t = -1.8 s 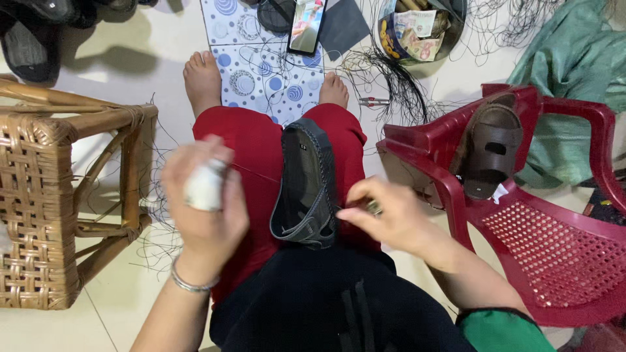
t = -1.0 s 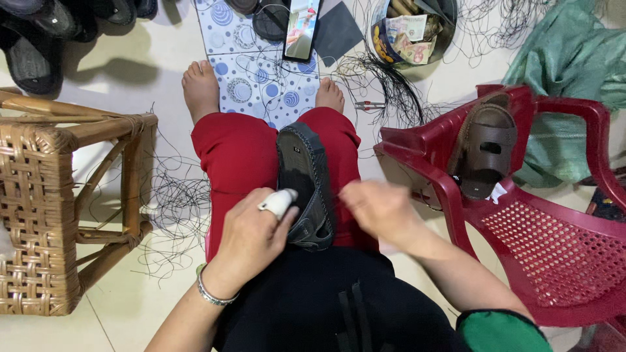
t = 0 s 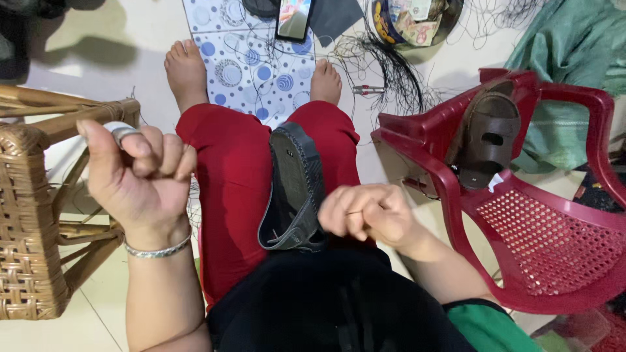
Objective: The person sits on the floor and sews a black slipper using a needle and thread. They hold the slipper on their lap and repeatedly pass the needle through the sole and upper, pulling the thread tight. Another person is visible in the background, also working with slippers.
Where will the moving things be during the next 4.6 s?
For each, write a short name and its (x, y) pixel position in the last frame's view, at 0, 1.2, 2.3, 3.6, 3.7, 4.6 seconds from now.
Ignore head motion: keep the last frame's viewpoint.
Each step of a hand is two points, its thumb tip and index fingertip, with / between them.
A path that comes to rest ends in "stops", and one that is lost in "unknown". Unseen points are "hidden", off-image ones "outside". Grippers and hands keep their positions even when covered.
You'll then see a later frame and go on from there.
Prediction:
black slipper: (293, 188) (302, 184) (306, 185) (303, 189) stops
sewing awl needle: (354, 212) (363, 203) (342, 202) hidden hidden (376, 174)
black sewing thread: (230, 186) (232, 207) hidden (341, 190) (353, 192) (240, 176)
left hand: (82, 129)/(139, 164) (317, 254)/(294, 248) (304, 214)/(294, 223) (261, 239)/(249, 224) (245, 251)/(209, 265) (75, 93)/(105, 104)
right hand: (362, 206)/(350, 227) (366, 213)/(334, 199) (356, 204)/(332, 179) (441, 121)/(444, 122) (550, 101)/(557, 105) (361, 173)/(360, 196)

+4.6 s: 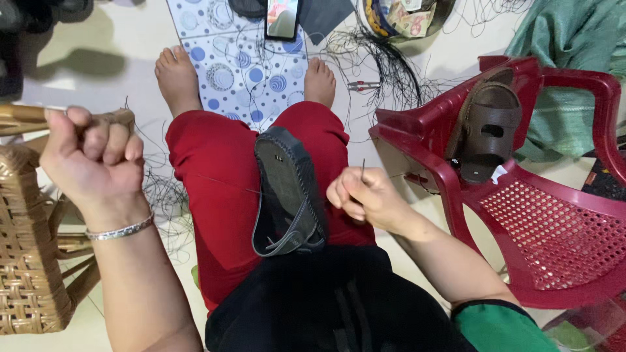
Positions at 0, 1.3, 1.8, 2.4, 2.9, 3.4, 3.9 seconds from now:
sewing awl needle: (363, 174) (314, 205) (313, 204) (346, 200) (609, 120) (364, 207) (358, 189)
black sewing thread: (223, 183) hidden hidden (279, 204) (350, 183) (336, 191) (316, 201)
left hand: (47, 107)/(80, 117) (275, 215)/(271, 213) (296, 216)/(297, 196) (260, 198)/(258, 177) (107, 188)/(109, 168) (287, 269)/(267, 270) (278, 195)/(244, 217)
right hand: (348, 174)/(348, 196) (321, 213)/(316, 199) (335, 210)/(323, 195) (346, 198)/(341, 197) (596, 105)/(592, 109) (340, 211)/(334, 191) (342, 187)/(340, 210)

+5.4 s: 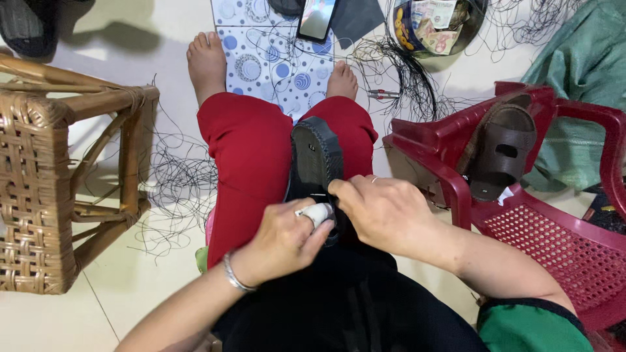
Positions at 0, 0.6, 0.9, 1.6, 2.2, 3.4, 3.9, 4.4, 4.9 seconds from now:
sewing awl needle: (330, 196) (343, 191) (428, 192) (376, 196) hidden (453, 153) (382, 202) (341, 193) (350, 193)
black sewing thread: hidden hidden (368, 191) (309, 190) (386, 176) (267, 174) (263, 167) hidden hidden
left hand: (330, 223)/(306, 240) (328, 204)/(321, 200) (290, 190)/(287, 167) (349, 233)/(350, 226) (304, 201)/(305, 181) (126, 103)/(116, 108) (338, 220)/(315, 229) (307, 197)/(309, 192) (309, 213)/(335, 184)
right hand: (342, 201)/(336, 188) (362, 198)/(348, 178) (414, 209)/(396, 180) (369, 191)/(367, 185) (554, 134)/(549, 140) (432, 155)/(436, 127) (378, 207)/(355, 200) (348, 203)/(352, 194) (361, 207)/(352, 195)

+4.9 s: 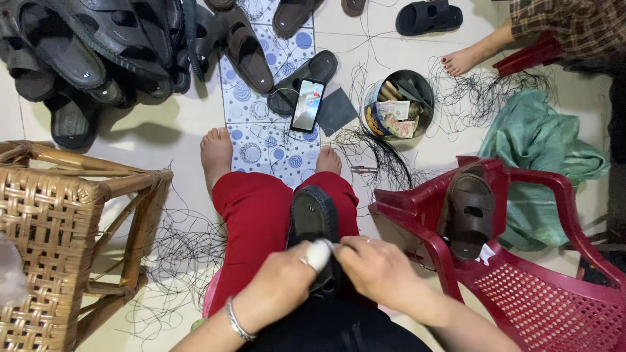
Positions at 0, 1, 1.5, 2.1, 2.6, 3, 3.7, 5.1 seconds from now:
sewing awl needle: (335, 245) (347, 256) (357, 261) (370, 268) (394, 240) (415, 216) (367, 244) (344, 240)
black sewing thread: hidden (328, 249) (258, 227) hidden hidden hidden (257, 242) hidden
left hand: (302, 268)/(323, 239) (314, 254)/(311, 241) (221, 219)/(202, 232) (173, 183)/(202, 194) (191, 160)/(206, 177) (188, 198)/(189, 187) (334, 261)/(311, 280) (321, 261)/(325, 228)
right hand: (346, 257)/(337, 246) (348, 252)/(344, 239) (520, 204)/(519, 205) (351, 270)/(344, 253) (370, 241)/(367, 267) (403, 222)/(406, 196) (364, 249)/(342, 243) (348, 243)/(336, 220)

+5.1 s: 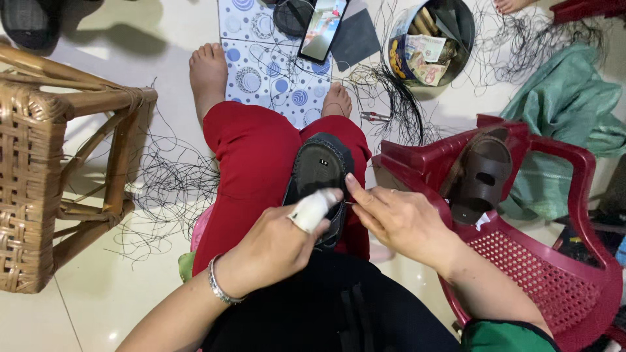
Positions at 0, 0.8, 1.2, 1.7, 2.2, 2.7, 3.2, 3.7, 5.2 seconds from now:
black slipper: (319, 189) (320, 199) (319, 203) (313, 190) (322, 199) (319, 194) (325, 194) (318, 195) (318, 195)
sewing awl needle: (352, 203) (352, 203) (407, 213) (377, 206) (364, 213) (490, 177) (362, 211) (552, 196) (490, 176)
black sewing thread: hidden hidden (357, 211) hidden hidden hidden hidden (383, 199) hidden
left hand: (325, 224)/(335, 189) (313, 212)/(340, 189) (310, 191)/(316, 168) (334, 209)/(311, 214) (325, 207)/(315, 197) (283, 215)/(251, 224) (306, 203)/(306, 186) (276, 251)/(251, 255) (126, 161)/(141, 164)
right hand: (356, 206)/(348, 180) (364, 211)/(349, 177) (387, 220)/(379, 184) (378, 210)/(371, 213) (367, 213)/(363, 201) (468, 166)/(465, 170) (367, 205)/(359, 202) (542, 185)/(543, 178) (466, 169)/(469, 156)

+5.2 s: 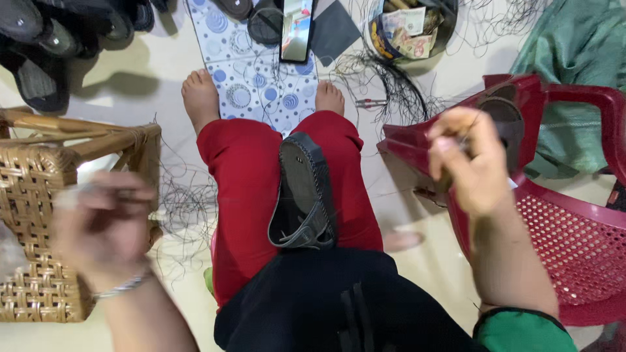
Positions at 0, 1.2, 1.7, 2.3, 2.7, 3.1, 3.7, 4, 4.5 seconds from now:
sewing awl needle: (462, 144) (320, 191) (322, 191) (326, 191) (327, 193) (398, 184) (352, 172) (360, 185) (360, 207)
black sewing thread: hidden hidden (244, 194) (295, 193) (324, 192) (351, 191) (335, 186) (332, 193) (316, 199)
left hand: (111, 200)/(126, 200) (313, 178)/(294, 142) (319, 236)/(321, 231) (300, 242)/(303, 238) (304, 208)/(306, 187) (305, 200)/(309, 195) (327, 206)/(300, 214) (310, 194)/(300, 204) (298, 184)/(282, 201)
right hand: (434, 141)/(437, 127) (328, 195)/(330, 186) (330, 195)/(330, 180) (328, 197)/(328, 176) (327, 199)/(327, 178) (389, 195)/(366, 172) (345, 175)/(343, 180) (345, 179)/(342, 190) (340, 211)/(349, 226)

